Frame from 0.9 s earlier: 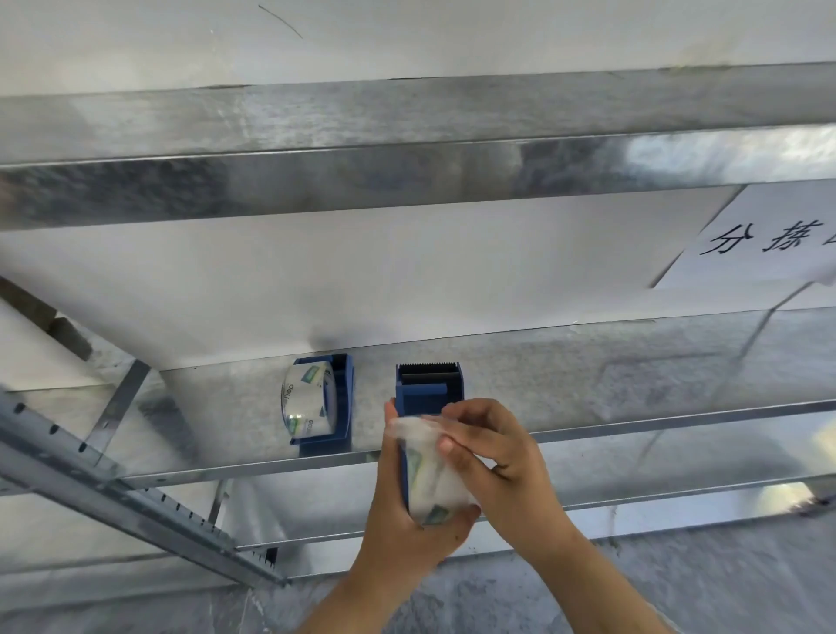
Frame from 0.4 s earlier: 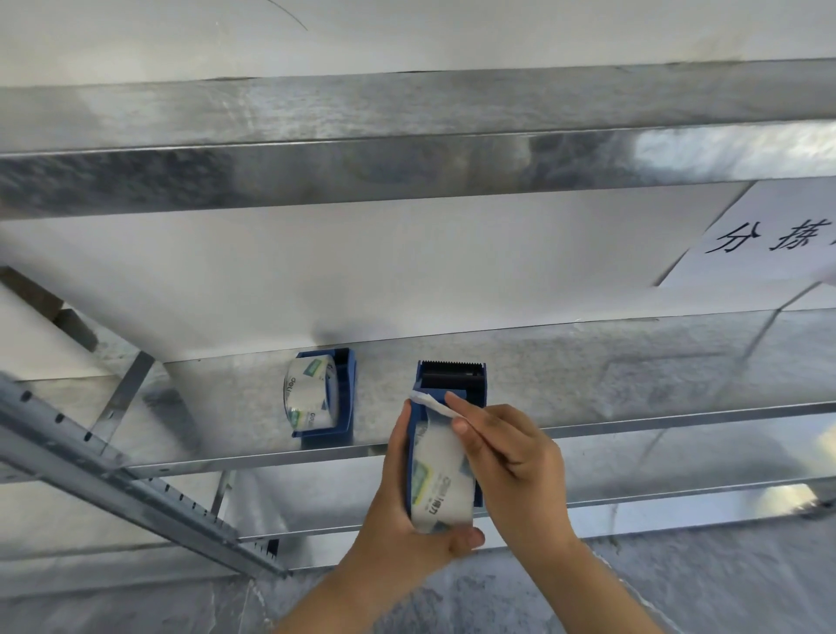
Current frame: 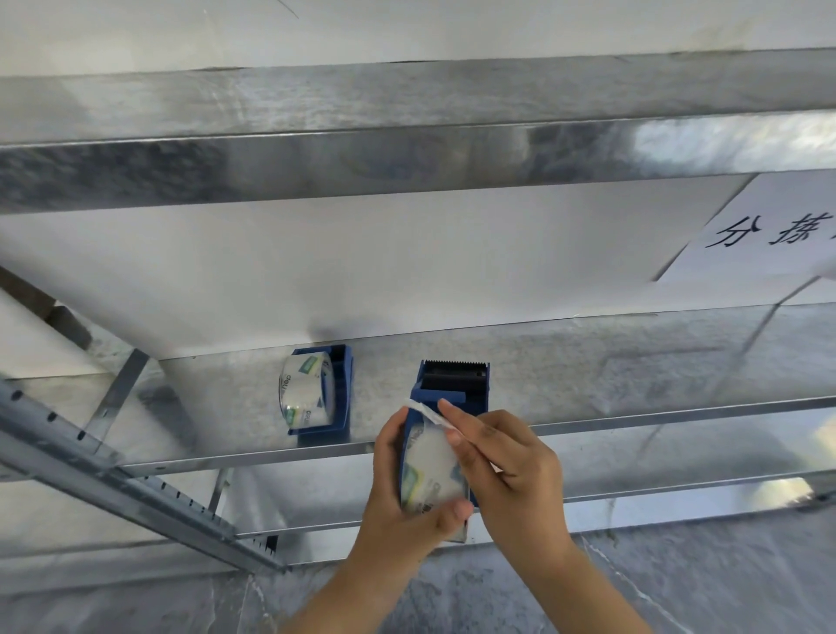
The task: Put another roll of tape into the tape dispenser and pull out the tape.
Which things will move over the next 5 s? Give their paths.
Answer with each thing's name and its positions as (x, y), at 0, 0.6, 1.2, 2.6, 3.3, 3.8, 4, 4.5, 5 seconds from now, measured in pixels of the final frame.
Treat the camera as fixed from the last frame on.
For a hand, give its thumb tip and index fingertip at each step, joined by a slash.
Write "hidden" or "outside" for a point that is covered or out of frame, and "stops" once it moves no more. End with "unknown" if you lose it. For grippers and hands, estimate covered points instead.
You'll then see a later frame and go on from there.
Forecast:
blue tape dispenser: (448, 425) (425, 413) (441, 426) (396, 404) (424, 421) (441, 438) (449, 439) (439, 430) (422, 419)
clear tape roll with printed label: (432, 476) (422, 459) (430, 483) (389, 453) (413, 475) (430, 495) (435, 495) (426, 485) (410, 470)
left hand: (491, 523)/(424, 409) (467, 484)/(395, 395) (473, 520)/(401, 413) (437, 487)/(360, 388) (451, 523)/(385, 401) (459, 543)/(402, 413) (464, 542)/(409, 412) (467, 542)/(401, 411) (452, 518)/(379, 401)
right hand: (460, 425)/(451, 385) (439, 404)/(421, 383) (485, 286)/(466, 261) (532, 302)/(527, 301) (530, 297)/(526, 298) (505, 279)/(503, 272) (498, 262)/(495, 259) (499, 291)/(502, 258) (456, 379)/(433, 379)

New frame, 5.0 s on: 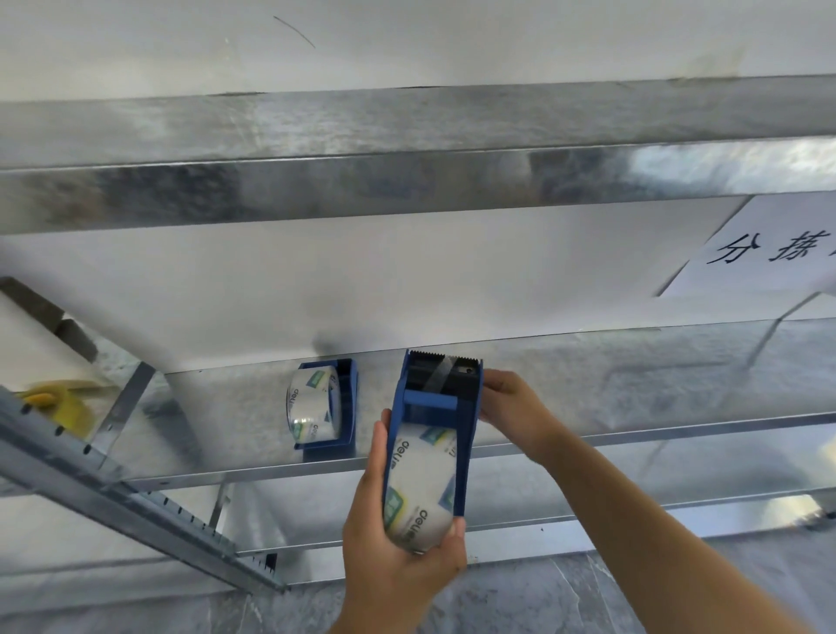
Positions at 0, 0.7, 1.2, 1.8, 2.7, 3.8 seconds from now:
blue tape dispenser: (434, 434) (421, 432) (424, 407) (422, 384) (426, 379) (426, 389)
clear tape roll with printed label: (422, 485) (411, 471) (421, 432) (421, 396) (429, 387) (425, 393)
left hand: (464, 534)/(391, 416) (451, 504)/(384, 407) (439, 444)/(386, 378) (411, 366)/(396, 352) (423, 368)/(396, 346) (435, 376)/(391, 346)
right hand: (463, 394)/(441, 394) (454, 458)/(463, 395) (432, 466)/(468, 366) (413, 396)/(419, 364) (421, 386)/(427, 353) (430, 387)/(460, 340)

